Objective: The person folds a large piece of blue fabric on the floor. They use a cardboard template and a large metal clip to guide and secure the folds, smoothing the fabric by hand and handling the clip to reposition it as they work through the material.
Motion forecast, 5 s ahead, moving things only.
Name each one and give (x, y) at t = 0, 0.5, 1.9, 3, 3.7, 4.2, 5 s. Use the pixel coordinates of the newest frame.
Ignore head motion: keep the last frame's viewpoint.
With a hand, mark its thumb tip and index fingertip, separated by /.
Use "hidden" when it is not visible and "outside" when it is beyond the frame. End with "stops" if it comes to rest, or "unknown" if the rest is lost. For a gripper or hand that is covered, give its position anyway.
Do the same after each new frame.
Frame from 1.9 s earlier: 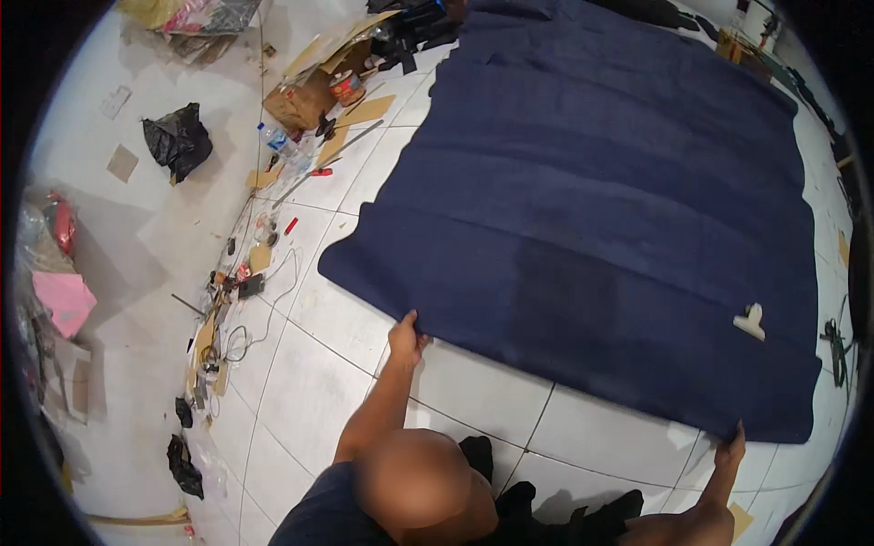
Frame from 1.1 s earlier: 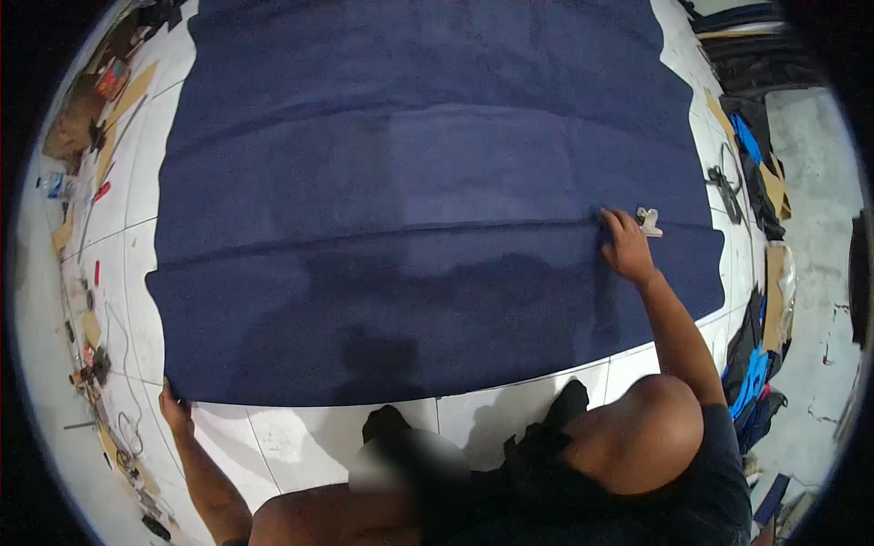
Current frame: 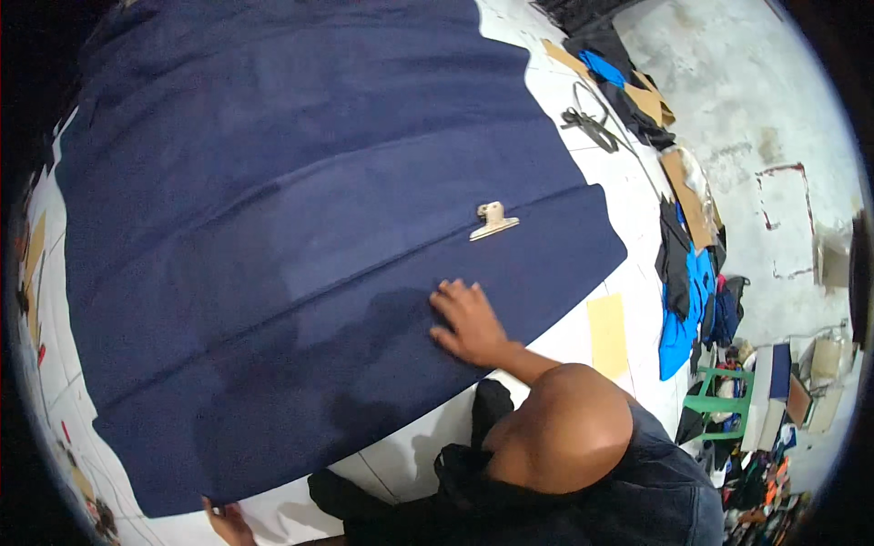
large navy blue fabric: (314, 225) (374, 192) (370, 185) (337, 244) (330, 266) (273, 184) (292, 160)
large metal clip: (493, 221) (493, 221) (505, 225) (528, 327) (595, 329) (452, 182) (452, 182)
left hand: (199, 496)/(203, 494) (277, 438)/(243, 419) (288, 441)/(246, 417) (196, 503)/(206, 500) (188, 529)/(188, 523) (204, 382)/(185, 377) (155, 420)/(163, 417)
right hand: (435, 326)/(433, 292) (462, 329)/(466, 295) (526, 193)/(514, 204) (540, 332)/(525, 344) (607, 288)/(597, 284) (478, 255)/(488, 228) (502, 240)/(495, 251)

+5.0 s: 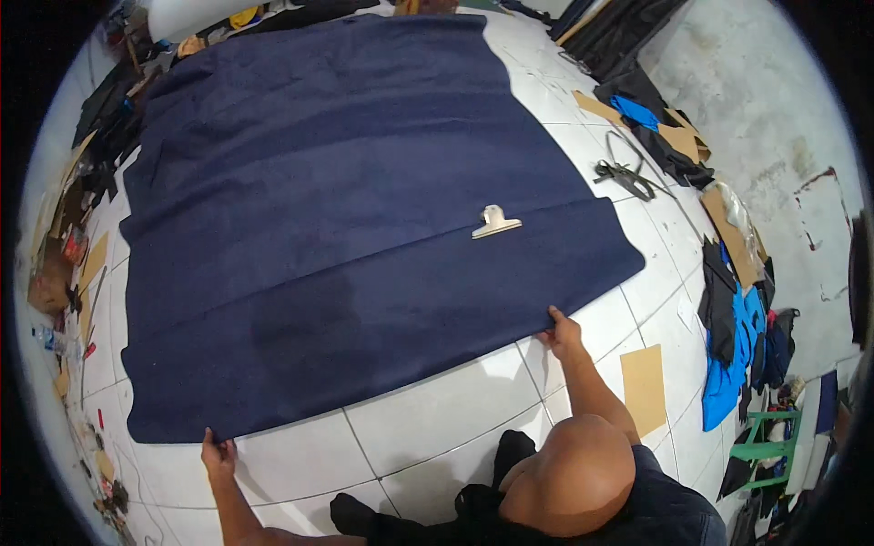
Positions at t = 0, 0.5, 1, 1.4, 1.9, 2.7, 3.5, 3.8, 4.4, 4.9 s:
large navy blue fabric: (362, 218) (296, 287) (293, 302) (294, 323) (303, 310) (379, 276) (452, 235) (447, 233) (424, 265) (332, 289)
large metal clip: (496, 222) (496, 222) (496, 222) (496, 222) (496, 222) (496, 222) (496, 222) (496, 222) (496, 222) (513, 286)
left hand: (205, 420)/(213, 419) (196, 456)/(208, 457) (163, 465)/(170, 468) (174, 486)/(183, 495) (174, 491)/(183, 501) (236, 456)/(205, 450) (312, 439)/(285, 407) (280, 375)/(266, 342) (293, 379)/(280, 345) (317, 377)/(300, 345)
right hand: (557, 302)/(551, 313) (596, 317)/(614, 302) (501, 262)/(490, 245) (503, 272)/(502, 265) (502, 289)/(496, 277) (453, 406)/(452, 372) (641, 302)/(653, 305) (621, 260)/(633, 248) (561, 242)/(569, 226) (505, 254)/(514, 256)

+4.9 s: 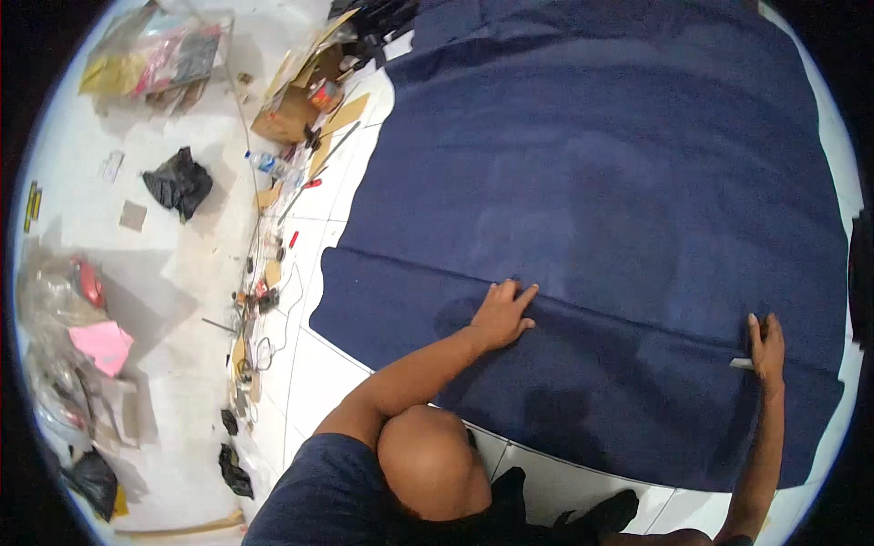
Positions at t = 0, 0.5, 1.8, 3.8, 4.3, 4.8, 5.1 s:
large navy blue fabric: (594, 239) (594, 239) (636, 247) (748, 265) (688, 240) (569, 222) (533, 235)
large metal clip: (746, 360) (760, 462) (711, 479) (774, 351) stops
left hand: (531, 318)/(534, 281) (540, 316)/(544, 276) (378, 344)/(389, 351) unknown
right hand: (756, 316)/(761, 323) (784, 461)/(783, 448) (734, 482)/(715, 480) (742, 353)/(737, 360) (722, 418)/(723, 426) (759, 450)/(794, 442) (733, 337)/(740, 299)

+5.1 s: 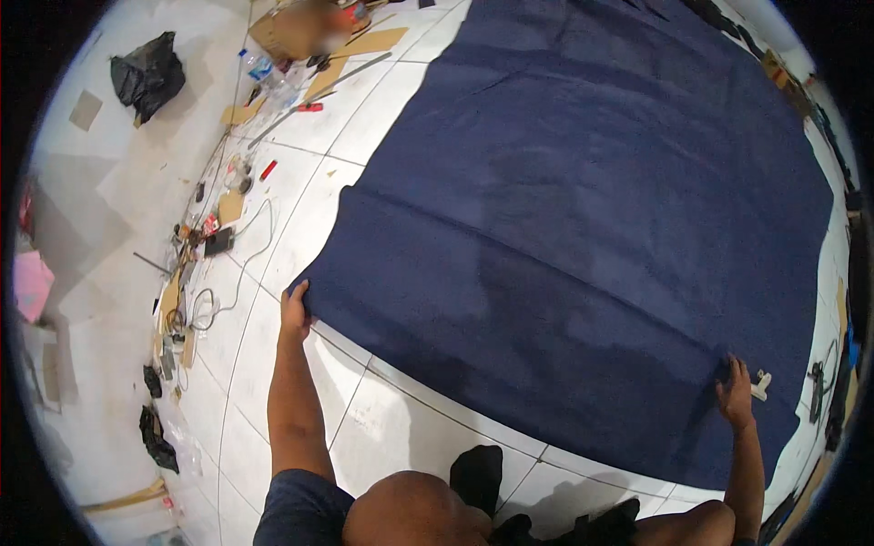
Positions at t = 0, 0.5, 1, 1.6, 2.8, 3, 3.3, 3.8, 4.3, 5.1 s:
large navy blue fabric: (587, 246) (570, 242) (611, 264) (674, 258) (737, 361) (731, 359) (731, 354) (717, 427) stops
large metal clip: (761, 386) (761, 386) (761, 386) (761, 386) (761, 386) (761, 386) (761, 386) (761, 386) (761, 386) (732, 384)
left hand: (305, 275)/(305, 276) (302, 283)/(303, 294) (302, 310)/(304, 293) (346, 325)/(338, 308) (441, 364)/(437, 332) (447, 362)/(444, 329) (449, 356)/(442, 320) (455, 339)/(452, 290) (499, 324)/(522, 271) (498, 318)/(518, 267)
right hand: (720, 381)/(733, 352) (723, 367)/(724, 358) (723, 388)/(729, 372) (689, 392)/(708, 363) (734, 480)/(742, 489) (731, 493)/(720, 508) (730, 487)/(717, 487) (744, 472)/(749, 481) (736, 376)/(750, 366) (740, 347)/(732, 350)

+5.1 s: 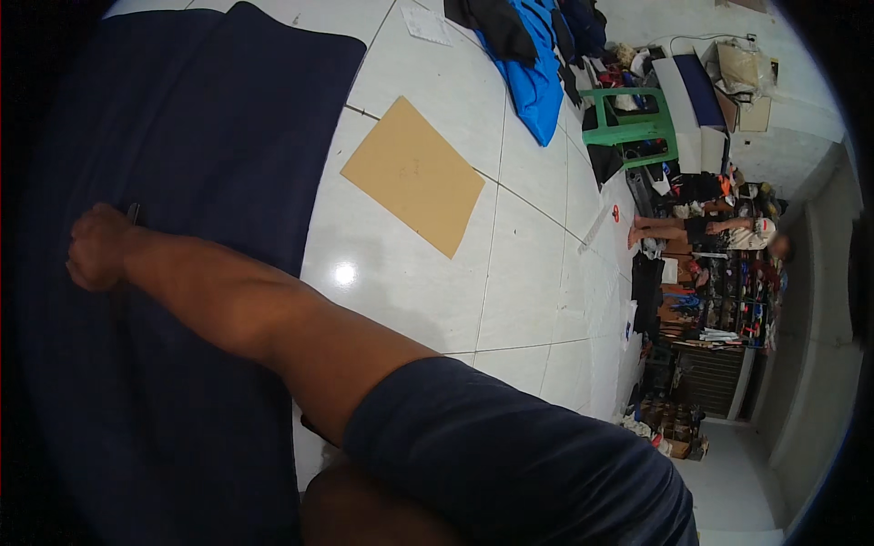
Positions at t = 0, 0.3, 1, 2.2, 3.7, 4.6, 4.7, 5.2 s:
large navy blue fabric: (171, 314) (171, 314) (171, 314) (113, 458) hidden (143, 504) (148, 503) (161, 508)
large metal clip: (126, 239) (77, 353) (363, 289) (324, 247) (87, 451) stops
right hand: (80, 271)/(93, 259) (48, 335)/(64, 307) (377, 254)/(376, 259) (323, 166)/(313, 176) (192, 199)/(198, 206) (119, 259)/(93, 252) (115, 252)/(101, 234) (119, 269)/(110, 260)

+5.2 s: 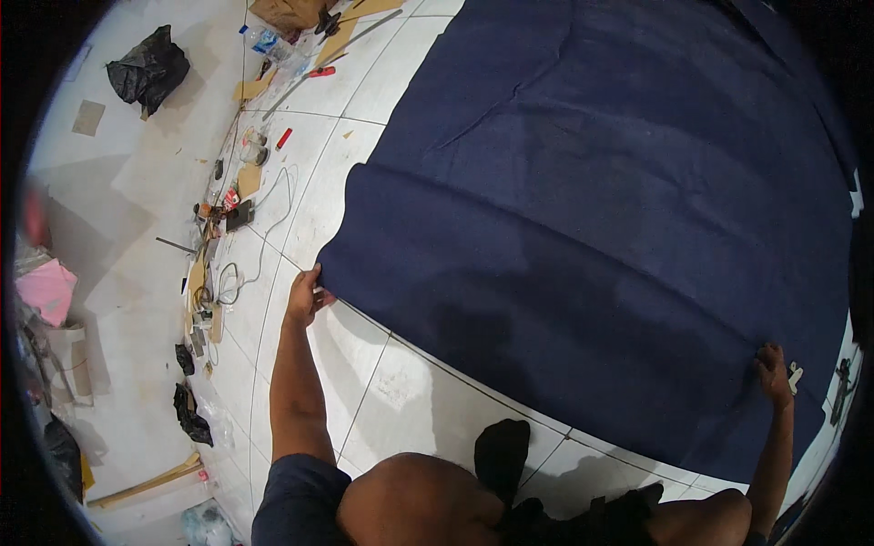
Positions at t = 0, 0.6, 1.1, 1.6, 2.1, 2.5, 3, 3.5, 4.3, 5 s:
large navy blue fabric: (601, 232) (616, 221) (671, 237) (638, 212) (594, 203) (601, 202) (738, 257) (777, 310) stops
left hand: (317, 261)/(321, 271) (335, 272)/(328, 282) (381, 304)/(397, 297) (332, 269)/(337, 266) (318, 249)/(326, 256) (325, 251)/(317, 262) (567, 251)/(567, 223) (691, 315)/(689, 295) (666, 321)/(663, 302) (671, 332)/(675, 313)
right hand: (757, 360)/(760, 347) (756, 366)/(768, 345) (702, 423)/(725, 401) (677, 438)/(700, 421) (689, 444)/(709, 423) (685, 444)/(708, 422) (663, 435)/(690, 415) (733, 452)/(746, 450) (796, 413)/(801, 417) (806, 400)/(813, 404)

